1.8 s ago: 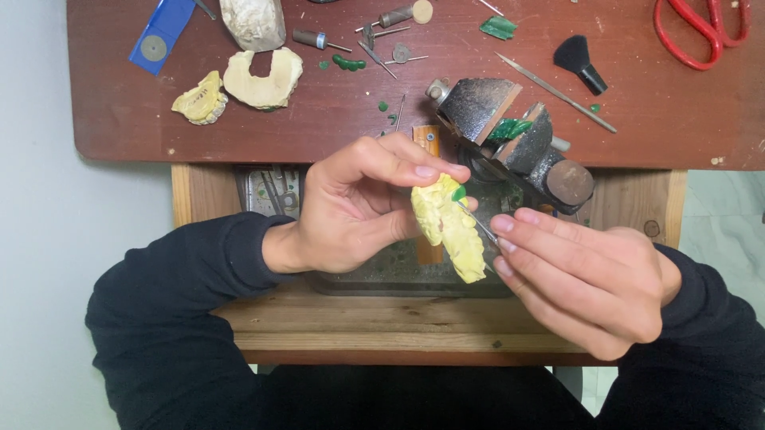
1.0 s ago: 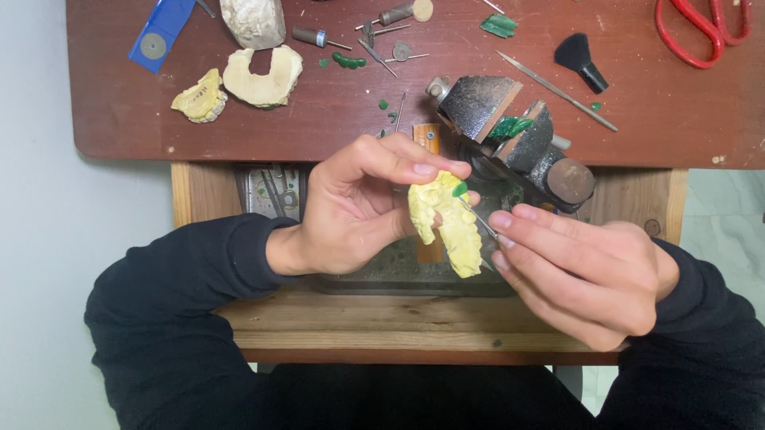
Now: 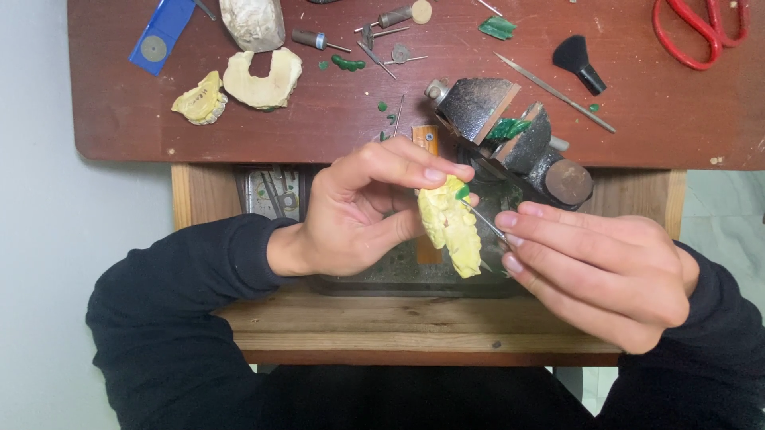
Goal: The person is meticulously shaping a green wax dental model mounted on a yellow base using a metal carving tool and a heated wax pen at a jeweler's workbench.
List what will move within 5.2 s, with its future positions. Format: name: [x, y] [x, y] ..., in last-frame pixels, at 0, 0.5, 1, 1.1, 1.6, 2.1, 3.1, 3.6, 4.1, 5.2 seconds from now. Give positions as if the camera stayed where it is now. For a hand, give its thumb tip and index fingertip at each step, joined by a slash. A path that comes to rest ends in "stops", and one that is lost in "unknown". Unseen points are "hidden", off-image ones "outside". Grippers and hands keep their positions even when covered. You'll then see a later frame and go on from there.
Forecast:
yellow dental arch model: [451, 223] [454, 219] [453, 221] [453, 221] [454, 207] [437, 163] [440, 167] [445, 195] [440, 226] [445, 234]
double-ended metal carving tool: [491, 227] [483, 227] [482, 226] [482, 226] [494, 217] [615, 325] [528, 253] [704, 292] [657, 192] [586, 290]
green wax tooth cap: [463, 192] [460, 188] [459, 189] [459, 189] hidden hidden hidden [587, 315] [535, 211] [461, 229]
left hand: [438, 220]/[432, 186] [439, 221]/[431, 178] [436, 223]/[426, 186] [437, 225]/[427, 188] [437, 208]/[426, 168] [424, 163]/[424, 121] [431, 162]/[433, 123] [439, 189]/[442, 145] [443, 209]/[445, 193] [431, 236]/[436, 247]
right hand: [527, 273]/[513, 261] [504, 271]/[496, 259] [509, 278]/[494, 261] [505, 272]/[496, 262] [513, 259]/[508, 253] [553, 326]/[596, 309] [521, 238]/[523, 251] [596, 328]/[706, 299] [551, 221]/[633, 201] [536, 253]/[508, 258]

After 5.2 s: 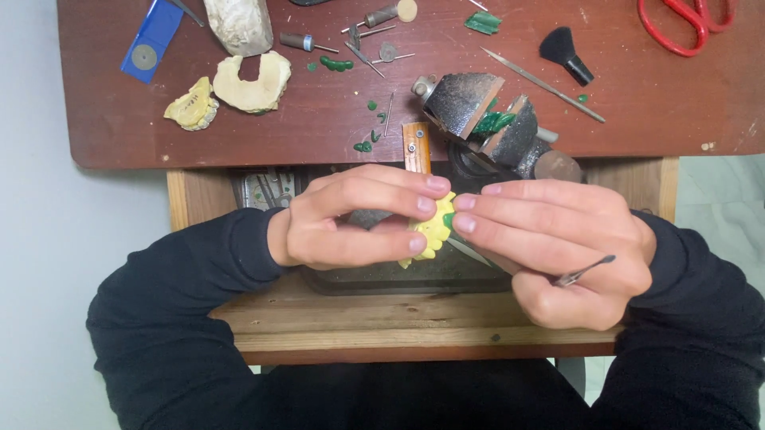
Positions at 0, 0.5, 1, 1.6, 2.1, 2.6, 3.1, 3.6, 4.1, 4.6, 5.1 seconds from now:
yellow dental arch model: [434, 227] [440, 230] [436, 239] [493, 177] [475, 196] [446, 209] [466, 229] [475, 230] stops
double-ended metal carving tool: [574, 276] [560, 306] [579, 246] [651, 230] [622, 238] [575, 242] [603, 237] [603, 224] [607, 226] [602, 221] [606, 214]
green wax tooth cap: [449, 221] [442, 247] [464, 216] [490, 180] [469, 199] [435, 214] [459, 230] [466, 230] [469, 235] [474, 234] [486, 229]
green wax tooth cap: [359, 147] [359, 147] [359, 147] [359, 147] hidden hidden hidden hidden [456, 232] [456, 240] [463, 239]
left hand: [420, 230]/[425, 239] [424, 256]/[417, 264] [426, 249]/[426, 248] [352, 152]/[344, 127] [369, 157]/[369, 151] [407, 194]/[407, 204] [427, 204]/[430, 213] [443, 220]/[455, 220] [452, 243]/[454, 218] [454, 261]/[451, 239] [460, 262]/[461, 237]
right hand: [524, 241]/[497, 248] [526, 263]/[463, 251] [471, 251]/[560, 270] [529, 202]/[595, 238] [510, 208]/[565, 238] [484, 209]/[533, 244] [498, 228]/[564, 253] [502, 232]/[570, 245] [506, 234]/[574, 246] [506, 233]/[573, 245] [512, 234]/[580, 237]

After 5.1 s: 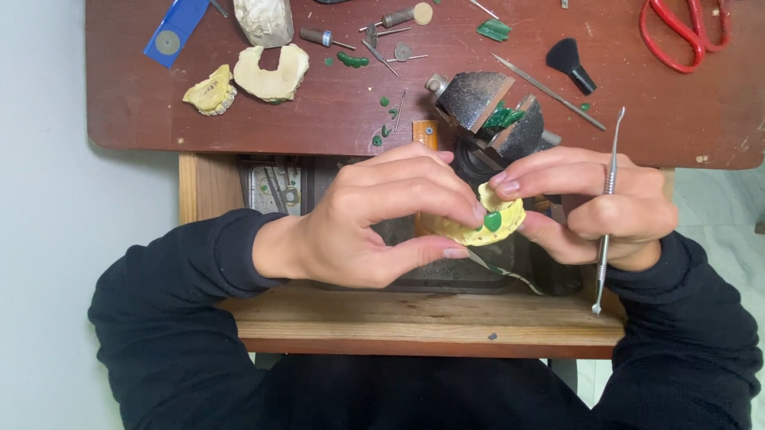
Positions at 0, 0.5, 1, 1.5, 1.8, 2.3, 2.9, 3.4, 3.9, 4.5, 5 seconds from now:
yellow dental arch model: [488, 223] [493, 222] [493, 221] [477, 194] [474, 194] [455, 204] [466, 211] [479, 217] [468, 209] [470, 215] [479, 216]
double-ended metal carving tool: [608, 209] [608, 212] [609, 216] [606, 209] [602, 208] [580, 219] [559, 226] [573, 238] [589, 249] [593, 240] [576, 234]
green wax tooth cap: [493, 221] [492, 219] [490, 219] [488, 195] [484, 195] [459, 208] hidden hidden hidden hidden hidden
green wax tooth cap: [472, 225] [479, 224] [477, 221] [472, 192] [470, 192] [445, 205] hidden hidden hidden hidden hidden
green wax tooth cap: [385, 131] [385, 131] [385, 131] [385, 131] [386, 133] [411, 167] hidden hidden [475, 216] [473, 219] [485, 211]
left hand: [468, 249]/[472, 221] [460, 244]/[477, 217] [457, 238]/[477, 210] [375, 135]/[373, 120] [381, 143]/[378, 127] [411, 174]/[409, 158] [456, 213]/[459, 204] [478, 215]/[468, 207] [471, 227]/[472, 208] [464, 226]/[473, 205] [451, 221]/[475, 202]
right hand: [518, 226]/[583, 231] [517, 227]/[582, 235] [514, 223]/[573, 237] [519, 202]/[577, 224] [514, 202]/[574, 224] [493, 211]/[559, 234] [480, 213]/[537, 238] [473, 226]/[542, 248] [481, 230]/[544, 255] [482, 231]/[555, 255] [480, 222]/[542, 242]

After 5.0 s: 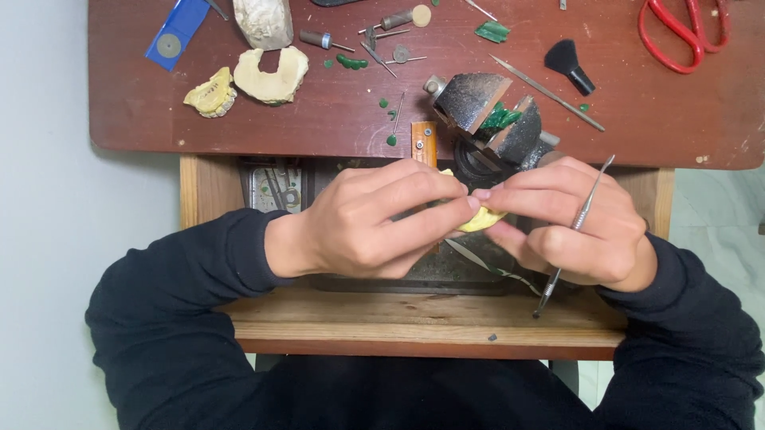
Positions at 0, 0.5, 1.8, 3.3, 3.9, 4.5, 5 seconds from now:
yellow dental arch model: [477, 216] [471, 196] [485, 213] [484, 230] [488, 236] [488, 202] [484, 199]
double-ended metal carving tool: [574, 233] [598, 220] [580, 231] [598, 232] [584, 270] [628, 238] [618, 231]
green wax tooth cap: hidden [454, 194] hidden hidden hidden [472, 200] [466, 193]
green wax tooth cap: hidden [447, 187] hidden hidden hidden [463, 192] [459, 186]
green wax tooth cap: [482, 210] [492, 204] hidden [491, 224] [503, 218] [514, 212] [507, 205]
green wax tooth cap: [392, 113] [392, 113] [478, 218] [479, 223] [471, 239] [501, 210] [494, 203]
green wax tooth cap: [391, 140] [391, 140] [391, 140] [391, 140] [391, 140] [391, 140] [417, 165]
left hand: [449, 220]/[473, 201] [386, 105]/[384, 86] [473, 218]/[475, 212] [479, 248]/[476, 210] [466, 242]/[460, 238] [380, 141]/[381, 117] [384, 95]/[371, 92]
right hand: [478, 221]/[540, 241] [508, 203]/[572, 237] [486, 220]/[558, 241] [504, 244]/[582, 249] [491, 242]/[552, 269] [527, 214]/[592, 246] [523, 204]/[584, 239]

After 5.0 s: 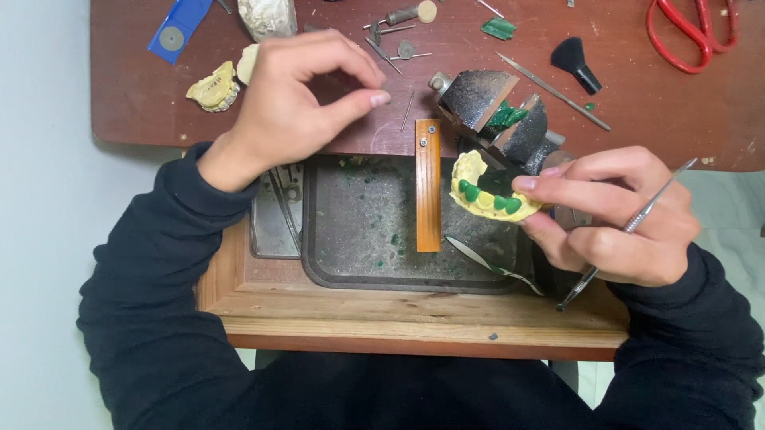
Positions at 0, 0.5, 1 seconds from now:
yellow dental arch model: [489, 198] [492, 215] [489, 225]
double-ended metal carving tool: [625, 233] [604, 239] [619, 240]
green wax tooth cap: [471, 192] [471, 191] [468, 221]
green wax tooth cap: [464, 185] [460, 200] [457, 215]
green wax tooth cap: [513, 205] [494, 217] [511, 224]
green wax tooth cap: [500, 203] [483, 216] [498, 222]
green wax tooth cap: [416, 157] [444, 184] [484, 224]
left hand: [389, 92]/[376, 88] [483, 210]/[462, 199] [482, 279]/[485, 219]
right hand: [529, 205]/[590, 240] [509, 220]/[576, 249] [519, 231]/[580, 252]

